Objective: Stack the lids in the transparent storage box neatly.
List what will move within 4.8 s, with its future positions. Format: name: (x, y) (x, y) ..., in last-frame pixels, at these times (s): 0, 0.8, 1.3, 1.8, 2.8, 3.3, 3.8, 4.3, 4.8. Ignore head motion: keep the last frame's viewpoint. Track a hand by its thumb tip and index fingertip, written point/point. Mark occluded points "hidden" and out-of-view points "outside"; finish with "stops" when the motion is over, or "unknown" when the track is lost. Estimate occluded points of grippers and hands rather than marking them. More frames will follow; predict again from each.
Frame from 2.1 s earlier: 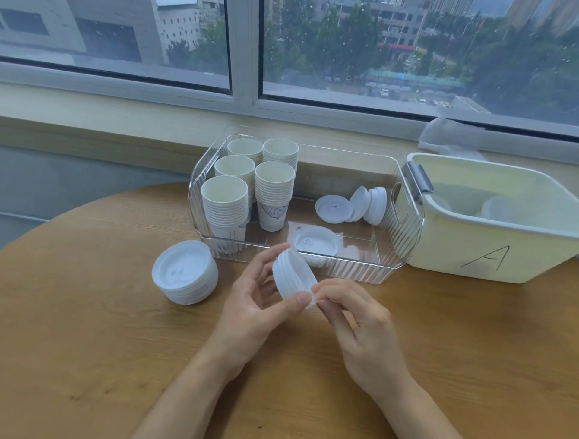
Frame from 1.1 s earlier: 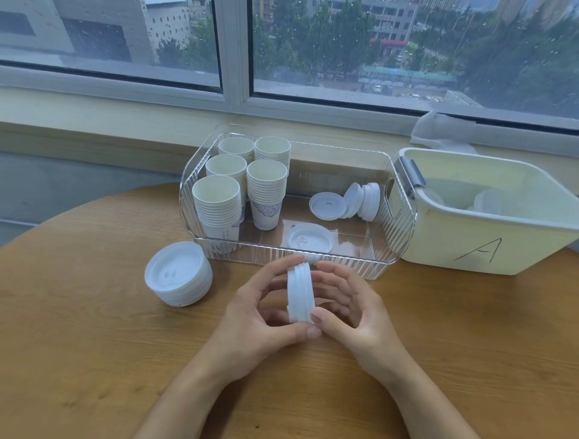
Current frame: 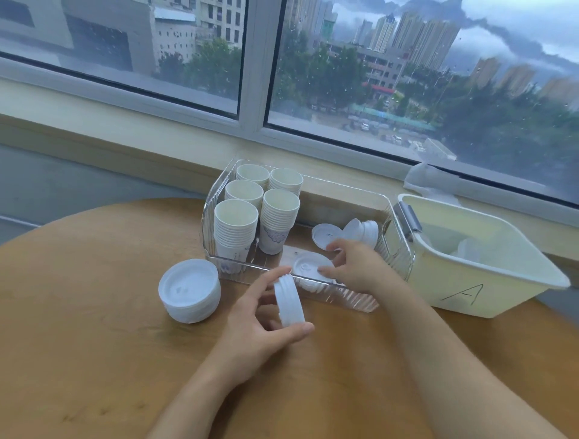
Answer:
stack of white lids: (289, 301) (292, 302) (292, 302) (291, 302) (291, 301) (286, 293) (298, 299) (295, 304) (304, 316)
white plastic lid: (312, 267) (315, 257) (308, 261) (313, 258) (329, 238) (309, 287) (310, 296) (307, 302) hidden
left hand: (314, 330)/(294, 266) (315, 330)/(297, 268) (316, 330)/(297, 268) (315, 331)/(297, 269) (314, 328)/(295, 267) (309, 318)/(291, 268) (317, 329)/(300, 273) (315, 335)/(305, 279) (320, 353)/(316, 285)
right hand: (320, 269)/(327, 250) (297, 268)/(319, 236) (317, 255)/(325, 237) (316, 276)/(314, 264) (343, 241)/(338, 248) (329, 312)/(323, 309) (332, 321)/(323, 317) (324, 326)/(311, 321) (317, 330)/(312, 297)

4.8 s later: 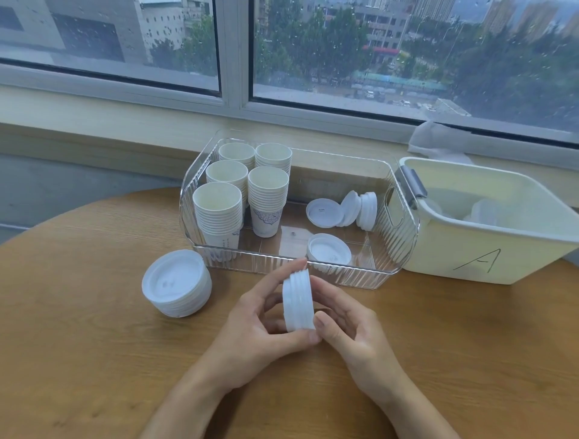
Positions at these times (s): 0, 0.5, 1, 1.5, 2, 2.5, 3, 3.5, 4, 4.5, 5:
stack of white lids: (298, 300) (285, 287) (281, 283) (282, 283) (282, 283) (283, 283) (275, 276) (284, 283) (270, 274) stops
white plastic lid: (328, 250) (328, 250) (321, 244) (321, 239) (319, 237) (318, 236) (311, 234) (299, 280) hidden hidden hidden
white plastic lid: hidden hidden hidden hidden hidden hidden (285, 241) (285, 241) (285, 241) (308, 238) (307, 239)
left hand: (317, 338)/(308, 266) (309, 319)/(290, 253) (306, 317)/(288, 251) (307, 317)/(288, 251) (308, 316)/(287, 251) (309, 314)/(288, 250) (297, 304)/(282, 247) (302, 310)/(293, 252) (291, 299)/(277, 250) stops
right hand: (311, 314)/(306, 279) (327, 266)/(332, 244) (331, 246)/(327, 235) (333, 226)/(340, 219) (299, 250)/(322, 215) (300, 245)/(315, 220) (310, 262)/(315, 207) (302, 321)/(288, 248) (311, 270)/(306, 223) (303, 254)/(309, 213) (304, 251)/(309, 216)

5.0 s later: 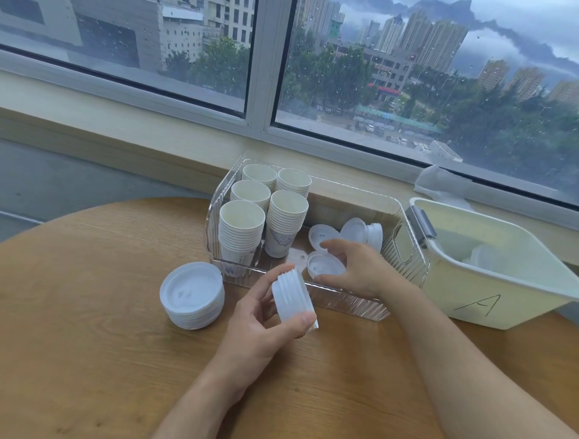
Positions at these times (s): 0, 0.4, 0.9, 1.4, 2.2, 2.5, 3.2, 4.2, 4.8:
stack of white lids: (293, 298) (294, 298) (304, 312) (321, 334) (317, 339) (295, 306) (292, 305) (303, 319) (311, 335)
white plastic lid: (326, 266) (332, 249) (352, 325) (353, 337) hidden hidden hidden hidden hidden
white plastic lid: (323, 236) (323, 236) (323, 236) (323, 236) (323, 236) (323, 236) (322, 236) (342, 320) (330, 335)
left hand: (314, 325)/(301, 272) (316, 324)/(301, 271) (324, 345)/(313, 283) (337, 377)/(328, 299) (342, 372)/(335, 302) (317, 338)/(302, 275) (319, 331)/(300, 272) (323, 352)/(315, 289) (325, 371)/(328, 301)
right hand: (315, 276)/(321, 241) (325, 263)/(334, 224) (350, 349)/(356, 293) (336, 358)/(343, 301) (334, 357)/(336, 304) (354, 292)/(363, 259) (307, 242)/(317, 232) (334, 353)/(347, 294) (321, 375)/(329, 306)

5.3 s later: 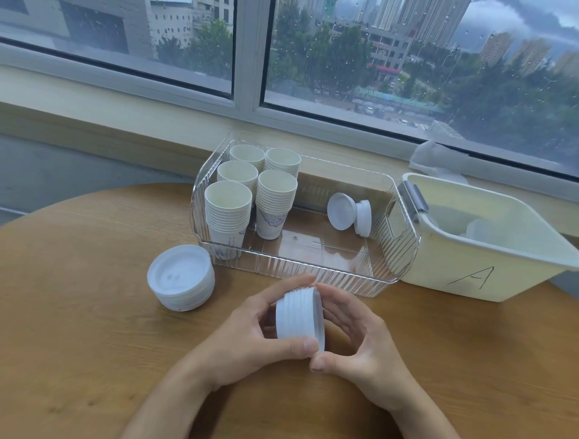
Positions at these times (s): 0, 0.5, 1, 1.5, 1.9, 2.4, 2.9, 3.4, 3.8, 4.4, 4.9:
stack of white lids: (299, 318) (282, 289) (275, 280) (276, 280) (274, 279) (277, 281) (286, 294) (299, 305) (298, 308) (278, 288) (277, 284)
white plastic lid: (341, 211) (341, 211) (339, 210) (302, 223) (302, 224) (324, 215) (319, 298) (320, 306) (318, 310) hidden hidden
small bunch of white lids: (363, 218) (363, 218) (363, 218) (363, 218) (363, 218) (363, 218) (363, 218) (363, 218) (363, 218) (363, 218) (330, 231)
left hand: (315, 347)/(317, 278) (302, 312)/(292, 257) (296, 301)/(284, 249) (298, 303)/(287, 250) (297, 302)/(285, 250) (299, 302)/(287, 250) (307, 321)/(301, 263) (314, 330)/(307, 275) (315, 333)/(312, 275) (296, 303)/(289, 260) (296, 299)/(284, 257)
right hand: (305, 360)/(317, 288) (324, 289)/(342, 246) (337, 222)/(341, 200) (319, 236)/(325, 214) (291, 233)/(306, 204) (309, 227)/(329, 192) (315, 332)/(333, 272) (312, 342)/(332, 275) (308, 347)/(328, 277) (344, 257)/(352, 232) (319, 246)/(322, 228)

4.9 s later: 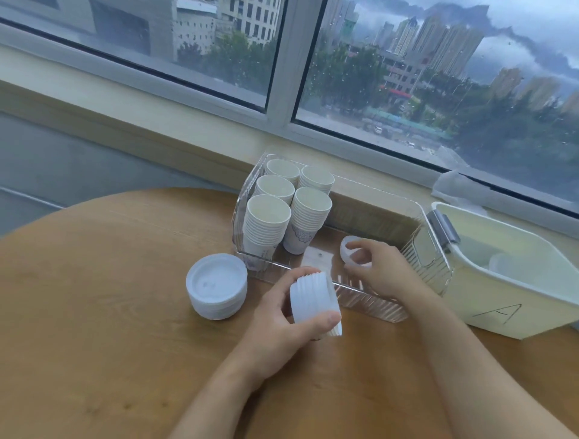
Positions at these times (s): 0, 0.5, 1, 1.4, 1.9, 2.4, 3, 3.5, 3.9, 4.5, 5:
stack of white lids: (315, 302) (317, 302) (317, 302) (324, 310) (346, 322) (345, 327) (340, 333) (359, 327) (340, 331) (292, 312) (285, 311)
small bunch of white lids: (355, 251) (350, 256) (362, 255) (358, 313) (358, 323) (357, 328) hidden hidden hidden hidden hidden
left hand: (336, 320)/(321, 276) (338, 322)/(325, 278) (337, 319)/(324, 277) (345, 331)/(333, 287) (356, 346)/(343, 295) (353, 346)/(341, 296) (355, 358)/(341, 297) (346, 328)/(335, 281) (312, 328)/(311, 295) (234, 314)/(236, 285) (242, 308)/(245, 270)
right hand: (345, 266)/(348, 247) (333, 266)/(344, 240) (356, 272)/(368, 235) (352, 339)/(374, 289) (347, 352)/(370, 296) (353, 352)/(371, 296) (330, 369)/(357, 297) (331, 359)/(368, 302) (317, 354)/(343, 305) (273, 332)/(305, 285) (277, 339)/(314, 277)

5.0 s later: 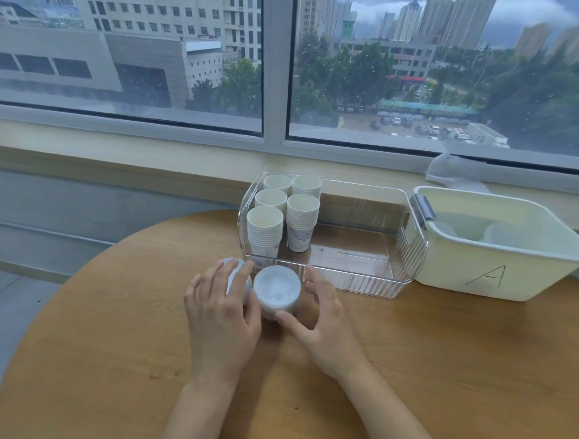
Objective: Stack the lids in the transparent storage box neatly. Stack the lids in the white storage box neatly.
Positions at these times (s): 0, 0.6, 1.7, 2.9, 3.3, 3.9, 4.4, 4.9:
white storage box marked A: (494, 244) (494, 244) (567, 380) (441, 426) stops
white plastic lid: hidden hidden (500, 352) (500, 352) (357, 365) (366, 346) (378, 336) (360, 327)
white plastic lid: hidden hidden hidden hidden hidden (368, 335) (388, 323) (363, 302)
left hand: (248, 295)/(248, 267) (442, 260)/(444, 230) (490, 391)/(473, 380) (343, 329)/(352, 316) (362, 346)/(354, 304) (401, 402)/(369, 290) (394, 379)/(356, 284) (380, 374)/(348, 280)
right hand: (276, 315)/(303, 266) (496, 262)/(503, 241) (557, 388)/(553, 397) (355, 350)/(334, 320) (368, 341)/(355, 325) (378, 321)/(366, 312) (400, 310)/(395, 302) (384, 299)/(381, 291)

